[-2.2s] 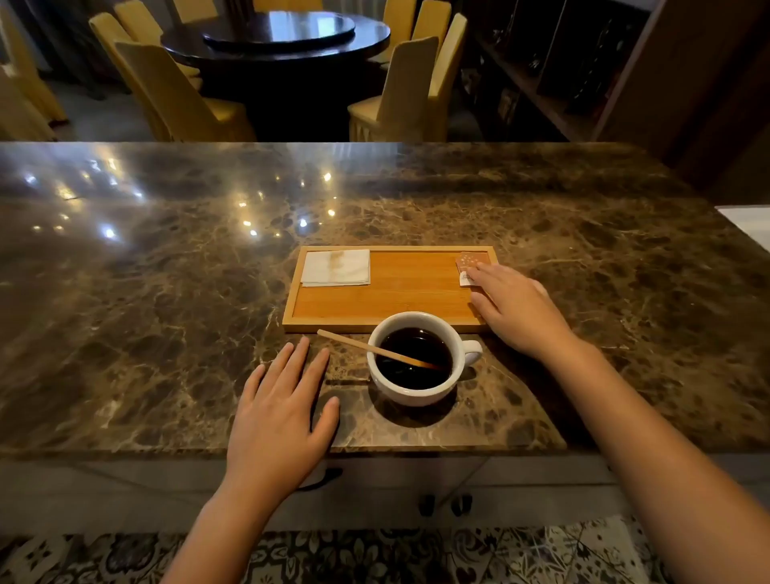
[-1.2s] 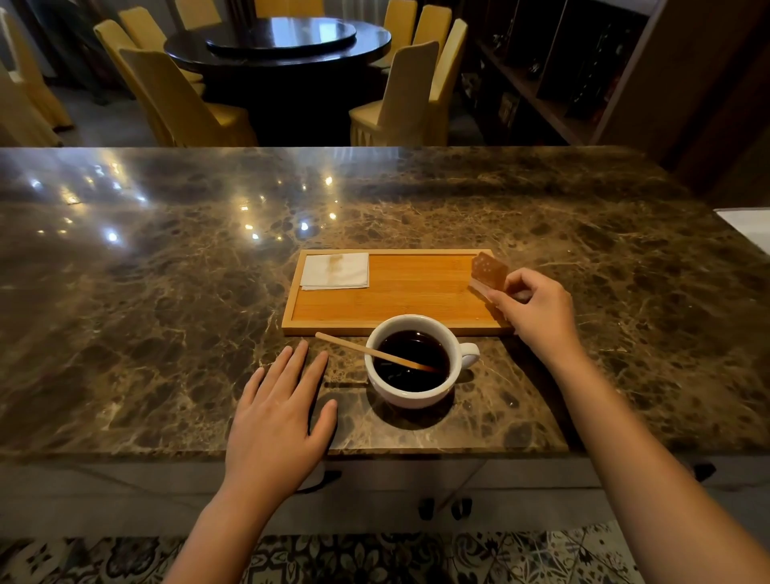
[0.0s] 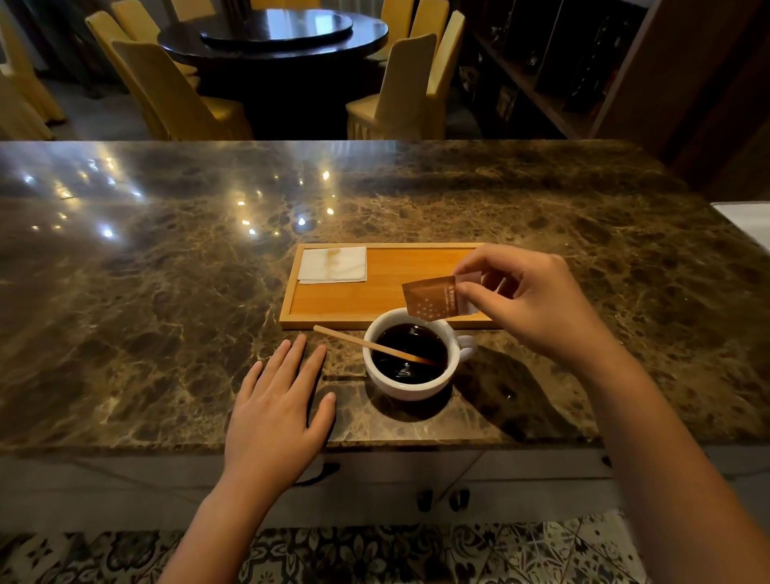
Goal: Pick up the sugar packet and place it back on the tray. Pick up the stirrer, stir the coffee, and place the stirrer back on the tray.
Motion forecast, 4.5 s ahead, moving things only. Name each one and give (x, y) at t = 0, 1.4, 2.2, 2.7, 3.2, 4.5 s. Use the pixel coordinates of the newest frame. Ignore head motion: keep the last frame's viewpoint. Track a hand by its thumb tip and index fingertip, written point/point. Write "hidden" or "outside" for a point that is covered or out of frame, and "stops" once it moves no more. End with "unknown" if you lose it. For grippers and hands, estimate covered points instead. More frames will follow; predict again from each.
brown and white sugar packet: (438, 297) (469, 271) (462, 268) stops
wooden stirrer: (372, 346) (372, 346) (372, 346) (365, 309) (458, 331) (462, 329)
right hand: (457, 285)/(448, 277) (478, 274)/(478, 259) (366, 303)/(362, 278) (352, 297)/(347, 292) (470, 315)/(462, 311) (474, 325)/(464, 325)

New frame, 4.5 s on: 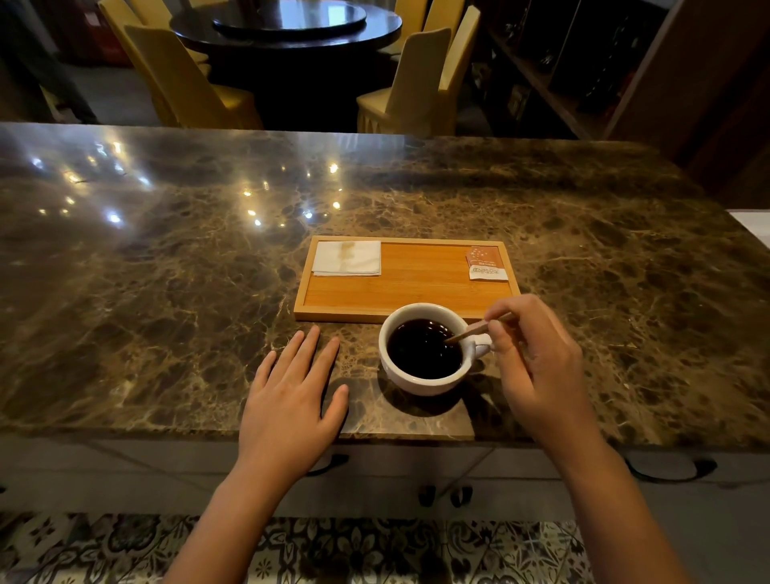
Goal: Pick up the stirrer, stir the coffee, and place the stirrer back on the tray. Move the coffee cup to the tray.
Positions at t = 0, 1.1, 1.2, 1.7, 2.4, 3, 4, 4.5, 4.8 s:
wooden stirrer: (479, 326) (455, 344) (453, 334) (481, 354) (516, 297) (395, 212) (337, 282) stops
right hand: (494, 322)/(483, 322) (479, 334)/(463, 331) (474, 326)/(459, 321) (493, 343)/(483, 344) (556, 262)/(540, 260) (406, 200)/(399, 188) (345, 291)/(340, 279) (460, 305)/(448, 303) (476, 329)/(463, 334)

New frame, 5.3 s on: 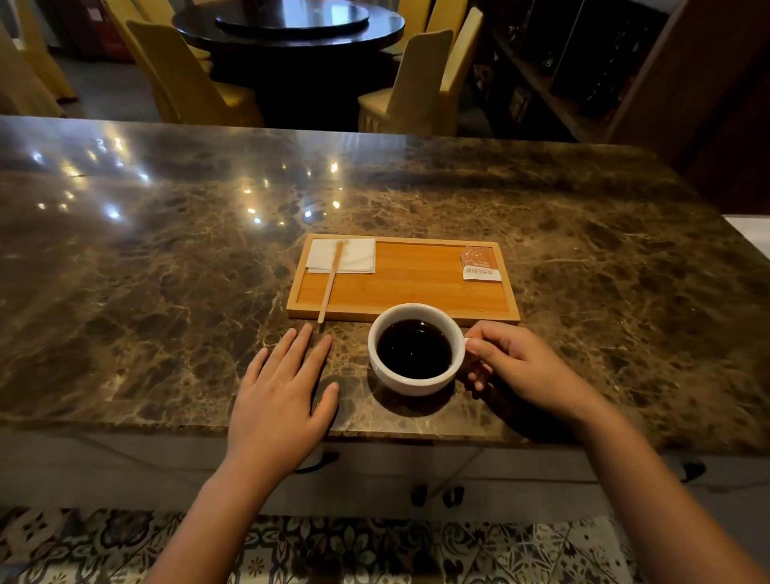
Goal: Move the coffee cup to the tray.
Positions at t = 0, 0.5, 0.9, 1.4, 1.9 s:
white coffee cup: (415, 349) (418, 288) (421, 249) stops
right hand: (461, 340)/(459, 358) (468, 277)/(456, 293) (468, 243)/(455, 259) (465, 240)/(453, 259) (463, 241)/(457, 246)

